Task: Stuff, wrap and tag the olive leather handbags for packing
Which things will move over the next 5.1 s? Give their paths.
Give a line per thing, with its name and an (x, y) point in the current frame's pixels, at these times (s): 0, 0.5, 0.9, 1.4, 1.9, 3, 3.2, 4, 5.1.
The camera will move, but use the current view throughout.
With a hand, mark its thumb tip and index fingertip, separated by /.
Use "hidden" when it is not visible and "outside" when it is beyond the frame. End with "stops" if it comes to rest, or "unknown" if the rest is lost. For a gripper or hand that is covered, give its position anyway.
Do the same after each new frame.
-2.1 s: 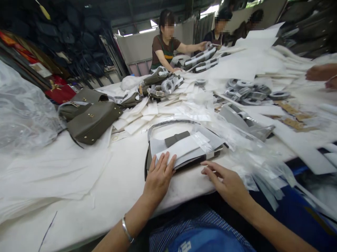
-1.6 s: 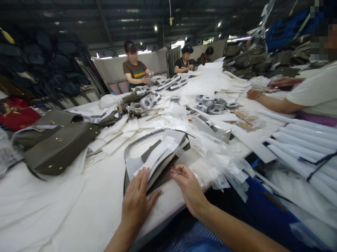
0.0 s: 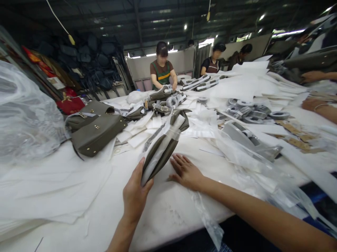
olive handbag wrapped in white padding: (162, 148) (182, 153) (189, 170) (187, 173) (189, 170) (192, 170) stops
clear plastic strip: (203, 210) (190, 241) (190, 241) (190, 241) (180, 225) (180, 217) (181, 226) (183, 230) (189, 234)
left hand: (148, 177)/(141, 159) (155, 179)/(163, 164) (172, 195)/(183, 186) (173, 194)/(179, 181) (178, 193)/(184, 182) (173, 194)/(176, 179) (170, 193)/(176, 178) (172, 197)/(180, 180) (177, 196)/(181, 182)
right hand: (170, 177)/(170, 160) (189, 193)/(177, 188) (194, 186)/(184, 175) (166, 150)/(172, 152) (162, 147)/(168, 147) (185, 192)/(175, 197) (187, 201)/(176, 205) (182, 191)/(181, 191) (198, 240)/(186, 242)

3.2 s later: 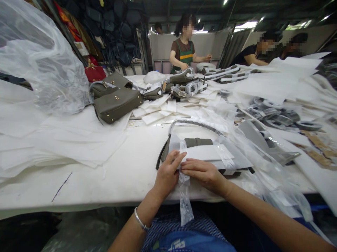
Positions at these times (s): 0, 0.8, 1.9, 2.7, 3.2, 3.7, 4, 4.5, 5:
clear plastic strip: (184, 188) (185, 192) (186, 199) (183, 153) (183, 149) (185, 150) (188, 151) (194, 152) (194, 151)
right hand: (191, 174)/(181, 173) (187, 167)/(186, 166) (193, 205)/(183, 202) (188, 152)/(184, 152) (182, 149)/(186, 148) (218, 139)/(217, 139) (276, 137)/(279, 142) (292, 132)/(291, 139) (308, 168)/(304, 172)

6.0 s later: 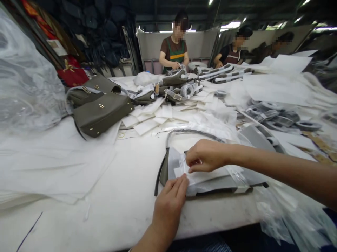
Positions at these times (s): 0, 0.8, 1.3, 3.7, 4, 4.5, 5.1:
olive handbag wrapped in white padding: (205, 175) (205, 175) (205, 175) hidden (241, 186) (223, 232) (229, 224)
clear plastic strip: (184, 168) (187, 173) (185, 171) hidden hidden hidden (246, 241)
coiled wrapped shoulder strap: hidden hidden hidden hidden (293, 126) (251, 138) (246, 149)
right hand: (191, 170)/(195, 172) (181, 170)/(183, 161) (182, 149)/(183, 143) unknown

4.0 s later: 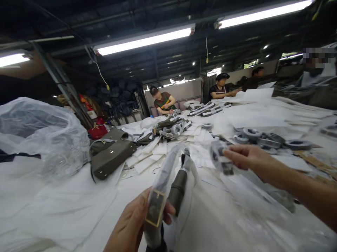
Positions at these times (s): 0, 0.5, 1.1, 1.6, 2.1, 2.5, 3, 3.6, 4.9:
olive handbag wrapped in white padding: (171, 203) (159, 241) (164, 234) (144, 216) (140, 220) (148, 247) (146, 251) outside outside
coiled wrapped shoulder strap: (221, 156) (175, 170) (170, 177) (139, 157) (144, 166) (155, 173) (153, 169) (155, 173) (158, 184)
small paper band: hidden hidden hidden hidden (196, 164) (166, 183) (156, 177) (148, 184) (148, 191)
left hand: (141, 197)/(169, 214) (169, 176)/(170, 182) (165, 177)/(168, 175) (133, 155)/(136, 153) (143, 167)/(143, 171) (155, 178)/(152, 182) (155, 182)/(153, 182) (153, 184)/(143, 165) (141, 199)/(153, 191)
right hand: (221, 151)/(229, 163) (173, 170)/(171, 178) (168, 178)/(164, 180) (214, 183)/(212, 182) (201, 170)/(199, 173) (174, 192)/(175, 193) (152, 184)/(151, 177) (149, 177)/(150, 178) (155, 185)/(152, 187)

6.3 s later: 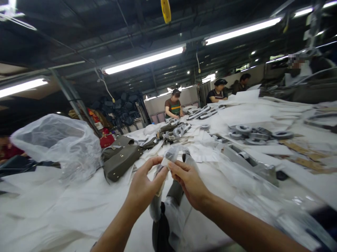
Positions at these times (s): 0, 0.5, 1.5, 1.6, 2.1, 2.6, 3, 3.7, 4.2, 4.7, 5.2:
olive handbag wrapped in white padding: (168, 210) (171, 194) (167, 193) (165, 195) (161, 208) (161, 202) (169, 199) (166, 192) stops
coiled wrapped shoulder strap: (174, 160) (168, 158) (169, 158) (171, 158) (167, 159) (177, 161) (178, 158) (177, 171) (177, 177) stops
small paper band: (166, 163) (165, 164) (167, 163) (170, 162) (171, 163) (172, 166) (172, 164) (176, 166) stops
brown hang tag with string: hidden hidden hidden hidden hidden hidden hidden hidden (309, 161) (292, 140) (245, 185)
left hand: (165, 167)/(163, 161) (169, 166)/(161, 158) (168, 164)/(164, 157) (170, 165)/(167, 158) (171, 169)/(168, 161) (171, 167)/(168, 159) (175, 165)/(171, 160) unknown
right hand: (170, 163)/(170, 173) (234, 154)/(234, 154) (265, 174)/(269, 178) (244, 172)/(245, 174) (173, 165)/(179, 175) (176, 166)/(184, 181) (184, 165)/(186, 150) unknown

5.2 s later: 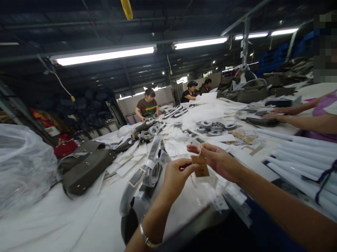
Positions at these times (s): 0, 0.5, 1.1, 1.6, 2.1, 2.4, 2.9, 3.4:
olive handbag wrapped in white padding: (143, 196) (143, 196) (143, 196) (143, 196) (157, 197) (157, 196) (162, 196) (163, 193)
brown hang tag with string: (200, 166) (201, 175) (181, 187) (182, 211) (157, 206) (156, 204) (149, 200) (144, 194)
left hand: (199, 164)/(200, 164) (181, 164)/(181, 167) (173, 160)/(177, 167) (160, 169)/(165, 172) (138, 188)/(144, 181) (137, 189)/(146, 174) (112, 189)/(117, 184) (122, 193)/(125, 177)
right hand: (201, 147)/(194, 151) (199, 161)/(194, 168) (186, 180)/(180, 176) (176, 196)/(168, 192) (143, 192)/(145, 205) (136, 192)/(139, 202) (146, 207)/(143, 203) (135, 193)/(136, 186)

